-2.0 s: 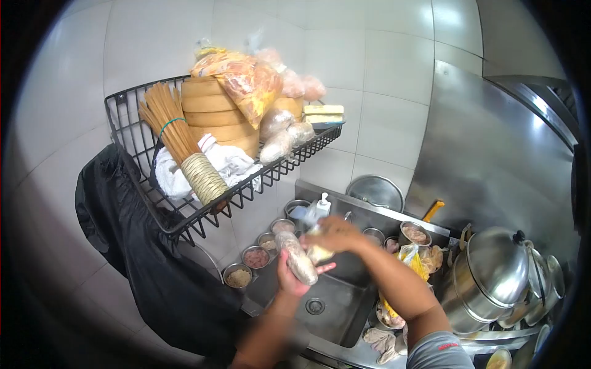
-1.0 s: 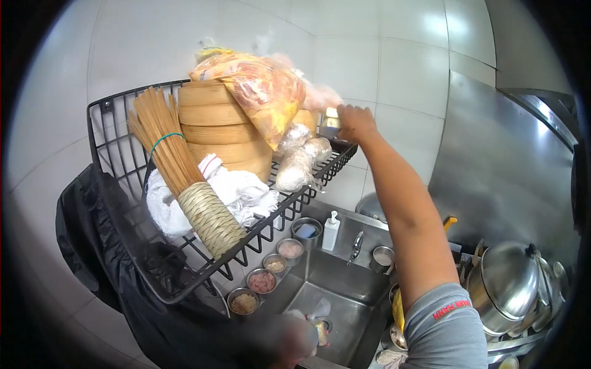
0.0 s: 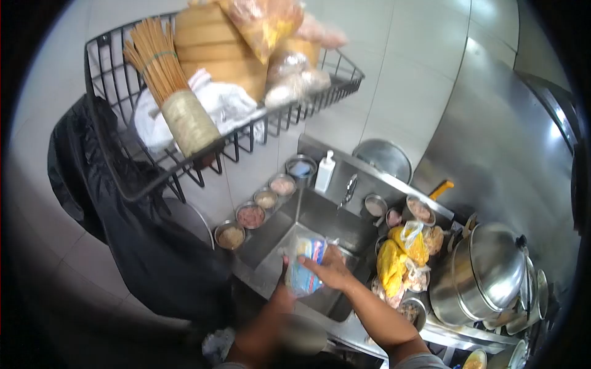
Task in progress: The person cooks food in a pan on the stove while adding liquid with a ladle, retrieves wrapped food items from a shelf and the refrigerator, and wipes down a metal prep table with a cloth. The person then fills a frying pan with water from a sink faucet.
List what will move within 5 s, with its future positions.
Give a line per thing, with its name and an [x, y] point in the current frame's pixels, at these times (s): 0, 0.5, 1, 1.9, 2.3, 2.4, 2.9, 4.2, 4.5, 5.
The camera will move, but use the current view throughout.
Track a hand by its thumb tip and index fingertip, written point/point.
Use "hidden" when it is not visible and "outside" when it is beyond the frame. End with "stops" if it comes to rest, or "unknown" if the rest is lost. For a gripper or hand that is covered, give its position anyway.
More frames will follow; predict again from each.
pale plastic-wrapped food roll: [321, 267] [332, 296] [394, 357] outside hidden hidden hidden hidden hidden hidden
blue and yellow butter pack: [307, 266] [357, 308] [424, 367] hidden hidden hidden hidden hidden hidden outside
blue and yellow butter box: hidden hidden [414, 368] hidden hidden hidden hidden hidden hidden outside
small butter piece in plastic bag: [357, 283] [385, 324] [406, 356] hidden hidden hidden hidden hidden hidden hidden
left hand: [282, 253]/[316, 244] [343, 294]/[333, 280] [401, 354]/[398, 340] unknown
right hand: [302, 259]/[309, 247] [362, 294]/[349, 289] [436, 354]/[416, 347] unknown

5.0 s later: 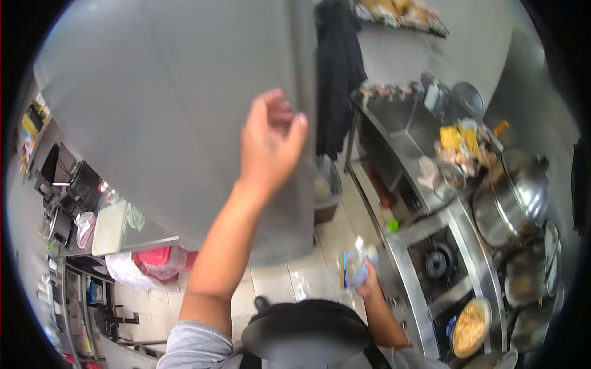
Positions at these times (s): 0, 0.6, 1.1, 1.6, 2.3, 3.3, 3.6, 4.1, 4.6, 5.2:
blue and yellow butter pack: [356, 270] [366, 259] [336, 271] [259, 283] [242, 235] [273, 127] stops
blue and yellow butter box: [345, 270] [358, 263] [325, 282] hidden hidden [234, 211] [242, 211] [235, 226] [237, 206] [258, 99]
small butter piece in plastic bag: hidden hidden hidden hidden hidden [252, 200] [268, 152] [253, 92] hidden hidden
grey refrigerator door: [185, 129] [170, 125] [88, 252] [76, 208] stops
left hand: [292, 117]/[279, 100] [306, 150]/[289, 141] [333, 299]/[304, 277] [236, 276]/[255, 263] [220, 225]/[237, 221] [225, 198]/[233, 193] [235, 199]/[240, 195] [227, 215]/[233, 212] [215, 192]/[226, 187] [242, 208]/[249, 208]
right hand: [366, 258]/[354, 253] [386, 249]/[366, 240] [358, 257]/[329, 251] [261, 292]/[263, 266] [238, 243]/[251, 229] [247, 209]/[250, 210] [265, 160]/[271, 154] [251, 103]/[262, 92] [241, 216]/[244, 215] [257, 110]/[265, 109]

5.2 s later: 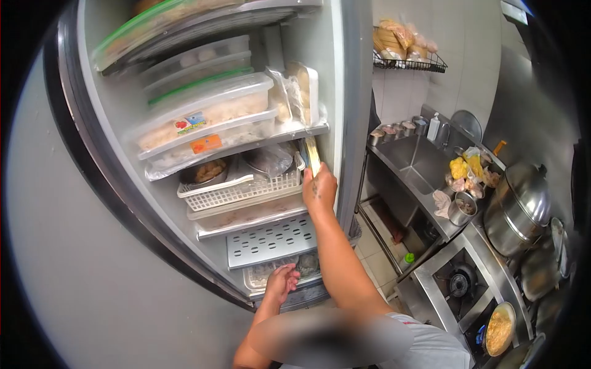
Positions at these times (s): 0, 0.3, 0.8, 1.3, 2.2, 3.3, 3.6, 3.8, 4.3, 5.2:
large plastic-wrapped food roll: hidden hidden hidden hidden [416, 58] [402, 105] [404, 102] [402, 109] [394, 118] [414, 135]
brownish plastic-wrapped food roll: hidden hidden hidden hidden [418, 54] [416, 52] [420, 93] [412, 106] [405, 121] [422, 137]
plastic-wrapped food roll: hidden hidden hidden hidden [423, 62] [423, 62] [423, 62] [423, 62] [438, 88] [465, 158]
blue and yellow butter box: [312, 156] [302, 148] hidden hidden hidden hidden hidden hidden hidden hidden
left hand: [288, 264]/[293, 262] [285, 272]/[292, 271] [346, 272]/[349, 274] [423, 176]/[415, 174] [418, 63]/[410, 59] [404, 104]/[406, 108] [398, 98]/[410, 98] [396, 104]/[403, 103] [388, 114]/[399, 114] [409, 131]/[416, 129]
right hand: [310, 167]/[317, 166] [300, 181]/[323, 161] [378, 257]/[383, 246] [433, 259]/[433, 254] [459, 130]/[460, 129] [416, 55]/[421, 49] [419, 93]/[426, 88] [418, 101]/[421, 97] [416, 64]/[419, 62] [464, 153]/[470, 152]

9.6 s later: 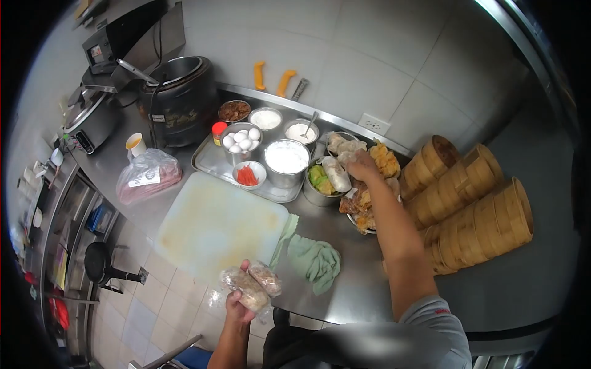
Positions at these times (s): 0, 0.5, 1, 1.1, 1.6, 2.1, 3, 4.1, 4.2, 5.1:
pale plastic-wrapped food roll: [336, 174] [330, 167] [358, 183] [383, 214] [346, 269] [348, 272] [342, 301] outside outside outside
large plastic-wrapped food roll: [245, 288] [255, 269] [306, 181] [326, 172] [324, 177] [286, 176] hidden outside outside hidden
brownish plastic-wrapped food roll: [265, 278] [275, 258] [322, 180] [322, 179] [322, 173] [322, 169] hidden hidden hidden hidden
left hand: [238, 290]/[247, 261] [249, 266]/[261, 238] [313, 172]/[318, 166] [331, 162]/[332, 159] [333, 188]/[320, 177] [287, 166]/[287, 162] [337, 297]/[358, 282] outside outside outside
right hand: [347, 160]/[357, 152] [328, 178]/[344, 167] [363, 184]/[368, 183] [392, 216]/[390, 215] [348, 285]/[361, 270] [347, 282]/[361, 268] [353, 330]/[368, 299] [513, 343]/[510, 330] [511, 349]/[509, 336] unknown

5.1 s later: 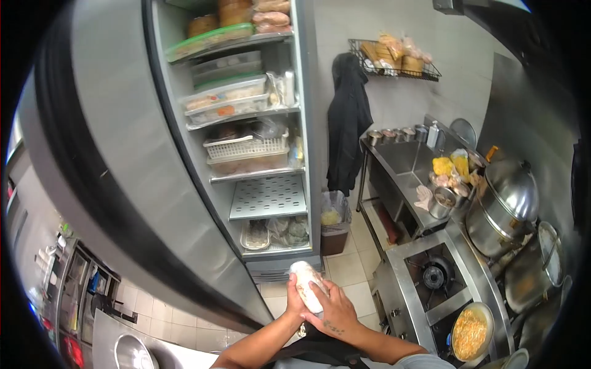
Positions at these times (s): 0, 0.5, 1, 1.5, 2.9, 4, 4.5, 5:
pale plastic-wrapped food roll: [307, 286] [276, 242] [292, 170] [290, 129] hidden hidden hidden hidden
large plastic-wrapped food roll: hidden hidden [261, 229] [249, 223] [293, 145] hidden hidden hidden
left hand: [289, 272]/[314, 270] [251, 240]/[269, 233] [260, 222]/[265, 221] [247, 216]/[252, 214] [270, 193]/[276, 183] [216, 244]/[213, 238] unknown
right hand: [304, 314]/[314, 283] [279, 254]/[283, 231] [298, 177]/[299, 169] [292, 123]/[290, 129] [293, 148]/[302, 142] [279, 110]/[284, 107] unknown

